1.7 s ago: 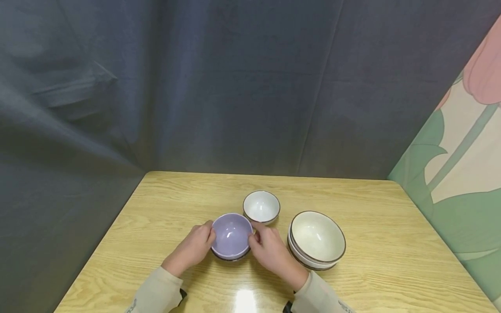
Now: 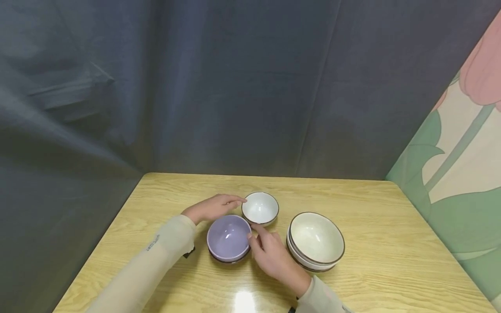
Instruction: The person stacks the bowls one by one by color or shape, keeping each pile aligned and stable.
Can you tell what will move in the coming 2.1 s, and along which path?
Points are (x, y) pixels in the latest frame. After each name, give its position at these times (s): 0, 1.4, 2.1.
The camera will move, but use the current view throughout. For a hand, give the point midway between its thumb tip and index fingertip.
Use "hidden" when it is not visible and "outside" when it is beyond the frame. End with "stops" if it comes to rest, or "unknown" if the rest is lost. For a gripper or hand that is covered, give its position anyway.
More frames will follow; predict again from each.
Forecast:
small white bowl with dark rim: (260, 209) (247, 207) (241, 205)
left hand: (248, 201) (237, 202) (232, 204)

